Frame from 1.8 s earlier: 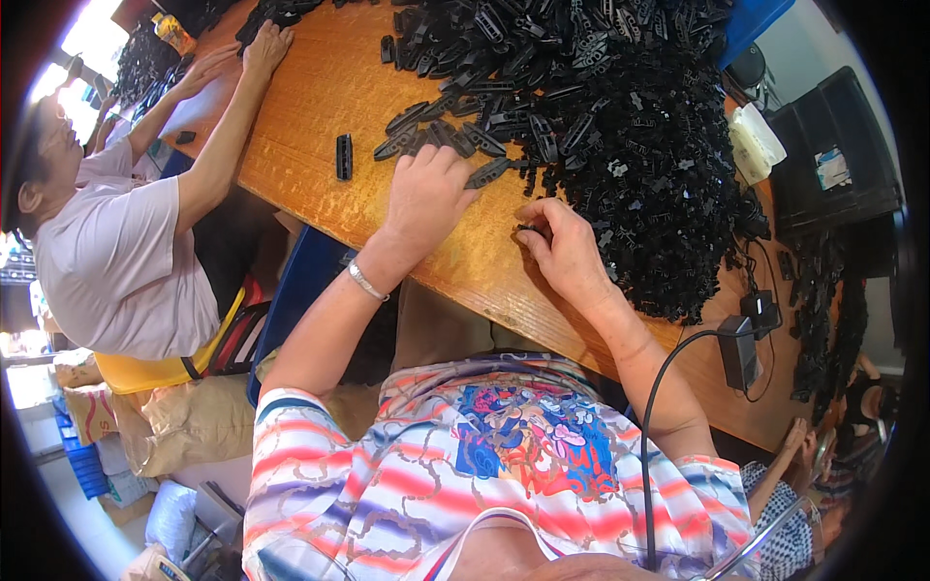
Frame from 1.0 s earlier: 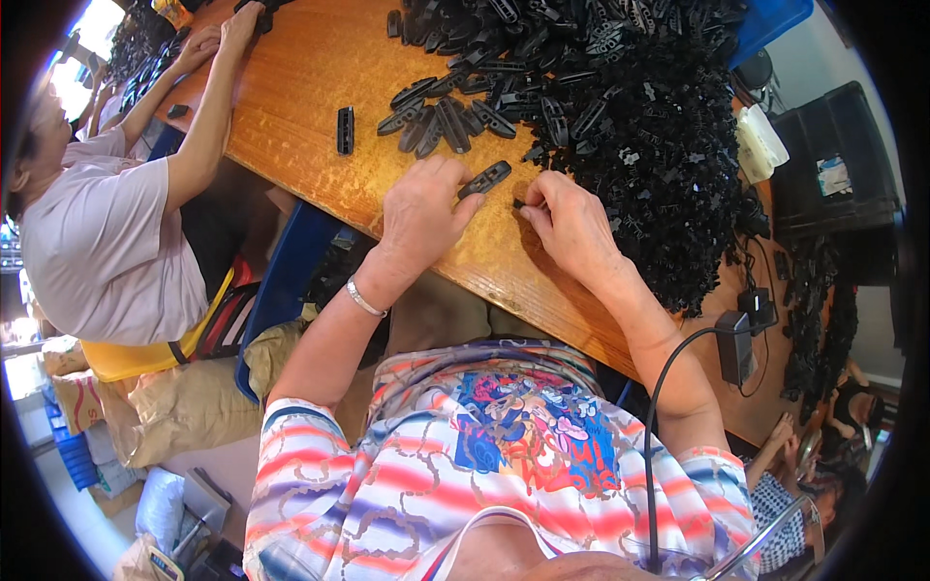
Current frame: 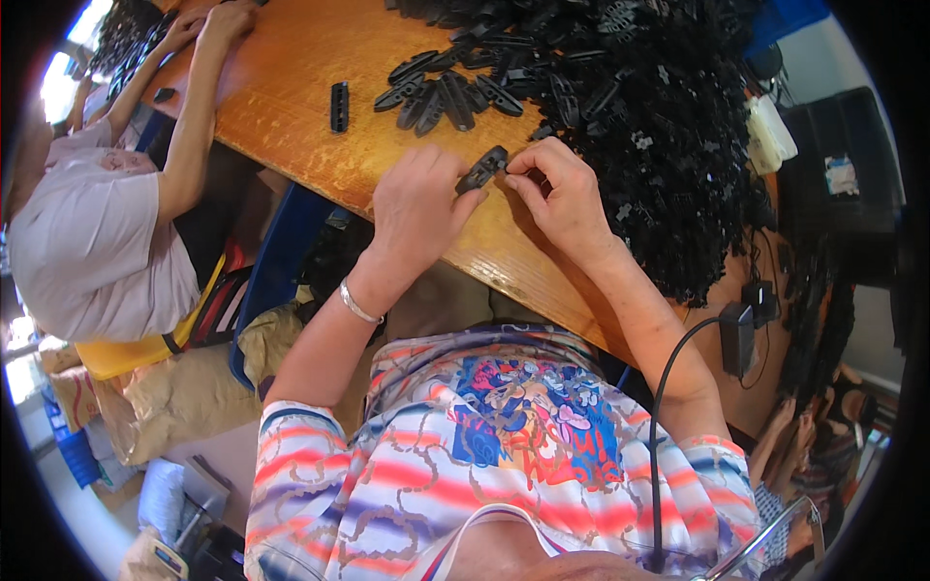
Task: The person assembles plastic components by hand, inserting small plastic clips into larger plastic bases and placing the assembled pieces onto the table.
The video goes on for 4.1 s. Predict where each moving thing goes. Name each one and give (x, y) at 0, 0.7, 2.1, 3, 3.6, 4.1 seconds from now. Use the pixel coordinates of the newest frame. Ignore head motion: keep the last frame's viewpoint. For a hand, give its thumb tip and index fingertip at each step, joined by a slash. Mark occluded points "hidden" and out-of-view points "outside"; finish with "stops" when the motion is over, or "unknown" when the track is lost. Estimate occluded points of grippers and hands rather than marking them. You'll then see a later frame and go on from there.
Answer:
black oblong plastic base: (482, 170) (495, 187) hidden hidden hidden hidden
black oblong plastic base: (455, 102) (455, 102) hidden (503, 130) (503, 159) (493, 179)
small black plastic clip: hidden hidden (537, 143) (532, 158) (528, 170) (510, 179)
left hand: (475, 199)/(469, 175) (478, 180)/(489, 160) (451, 121)/(467, 103) (497, 142)/(501, 118) (491, 151)/(504, 141) (492, 149)/(507, 163)
right hand: (510, 183)/(516, 173) (505, 190)/(510, 181) (545, 149)/(542, 136) (536, 174)/(547, 164) (537, 185)/(544, 175) (524, 190)/(525, 181)

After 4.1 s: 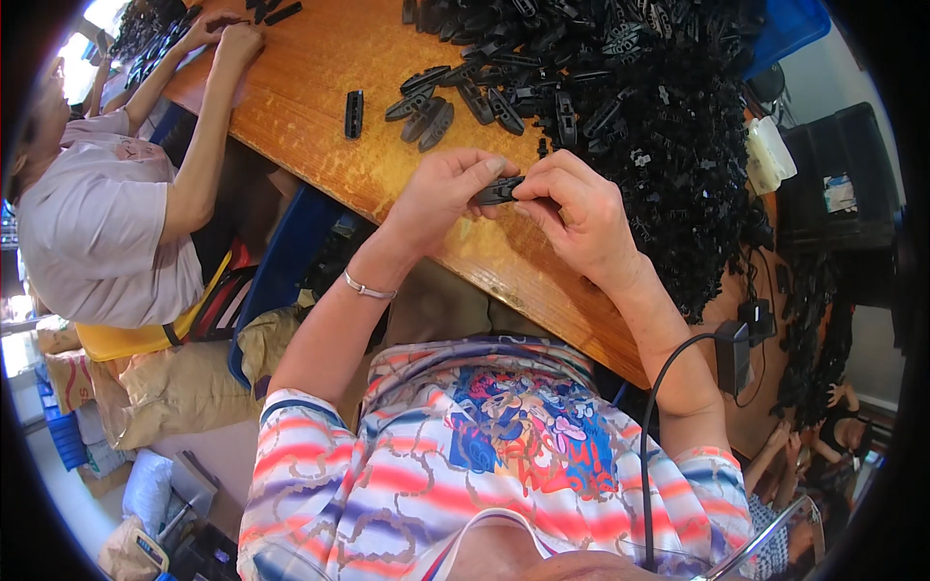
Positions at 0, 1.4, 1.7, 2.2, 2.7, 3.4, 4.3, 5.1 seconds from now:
black oblong plastic base: (436, 126) (439, 124) (452, 123) (487, 158) (506, 176) (479, 234) hidden hidden
black oblong plastic base: (420, 121) (420, 121) (420, 121) (420, 121) (420, 121) (420, 121) (433, 113) (459, 139)
small black plastic clip: hidden hidden (553, 210) (514, 176) (516, 187) hidden hidden hidden
small black plastic clip: hidden hidden hidden hidden hidden hidden (557, 233) (512, 183)
left hand: (497, 161)/(511, 176) (432, 142)/(421, 127) (450, 137)/(438, 126) (472, 161)/(478, 157) (486, 159)/(503, 160) (469, 241)/(476, 209) (430, 132)/(427, 117) (442, 152)/(436, 137)
right hand: (526, 201)/(527, 192) (586, 220)/(585, 216) (552, 218)/(561, 207) (520, 194)/(533, 185) (528, 201)/(528, 195) (487, 255)/(494, 229) (561, 246)/(562, 233) (524, 195)/(520, 180)

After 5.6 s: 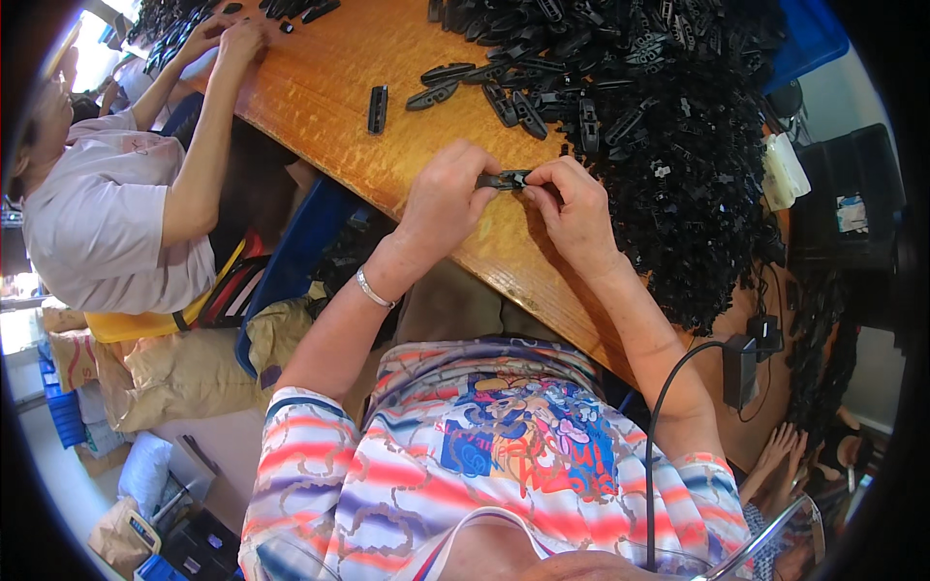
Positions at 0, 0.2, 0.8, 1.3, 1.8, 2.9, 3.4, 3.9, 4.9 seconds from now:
black oblong plastic base: (504, 180) (503, 183) (511, 197) (518, 207) (507, 207) (495, 227) stops
black oblong plastic base: (432, 96) (432, 96) (432, 96) (432, 96) (432, 96) (485, 146) (491, 147) (499, 154) (507, 196)
small black plastic clip: hidden hidden hidden hidden hidden (578, 218) (545, 172) (517, 155) hidden
left hand: (487, 186)/(489, 172) (488, 191)/(488, 177) (492, 198)/(496, 175) (501, 197)/(496, 183) (494, 197)/(482, 192) (468, 141)/(469, 134) (486, 165)/(472, 148) (489, 166)/(482, 153) (492, 174)/(483, 170)
right hand: (529, 191)/(535, 180) (529, 190)/(535, 180) (527, 200)/(532, 192) (522, 204)/(529, 194) (559, 197)/(571, 194) (582, 228)/(597, 214) (543, 190)/(566, 183) (523, 166)/(532, 159) (506, 195)/(527, 190)

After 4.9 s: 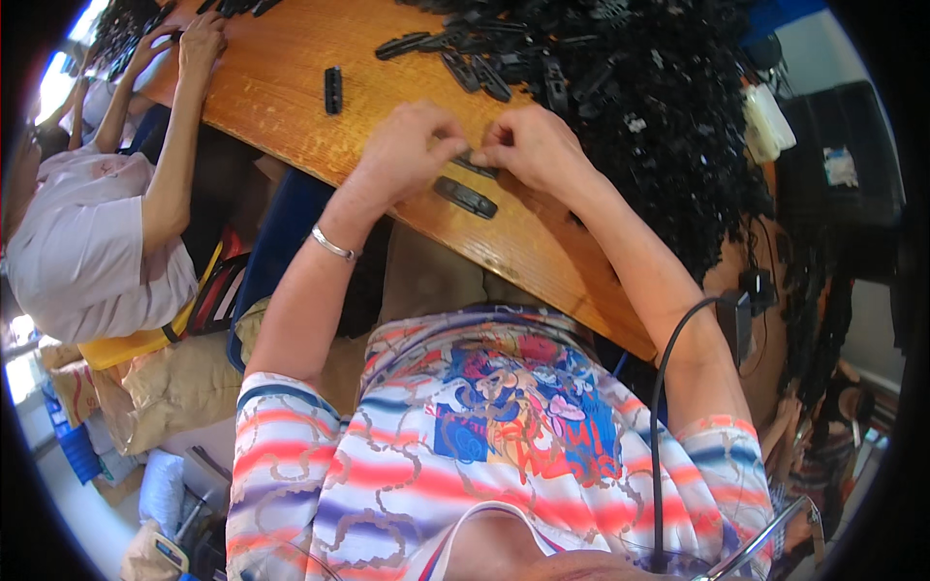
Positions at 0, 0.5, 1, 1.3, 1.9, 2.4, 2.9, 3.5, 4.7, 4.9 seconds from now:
black oblong plastic base: (333, 90) (333, 87) (402, 103) (457, 128) (452, 114) (461, 123) (462, 128) (464, 127) (472, 156) (472, 156)
small black plastic clip: hidden (551, 167) (539, 173) (499, 139) (476, 117) hidden hidden hidden hidden hidden
left hand: (457, 144)/(448, 140) (361, 98)/(344, 84) (401, 112)/(394, 103) (450, 117)/(445, 114) (436, 129)/(430, 111) (446, 130)/(448, 113) (448, 134)/(453, 115) (450, 136)/(451, 119) (447, 90)/(458, 73) (455, 87)/(457, 75)
right hand: (474, 163)/(496, 156) (564, 169)/(566, 158) (547, 181)/(544, 167) (509, 152)/(507, 139) (485, 127)/(490, 118) (490, 131)/(494, 124) (483, 133)/(486, 123) (483, 129)/(482, 122) (549, 165)/(551, 157) (545, 164)/(548, 152)

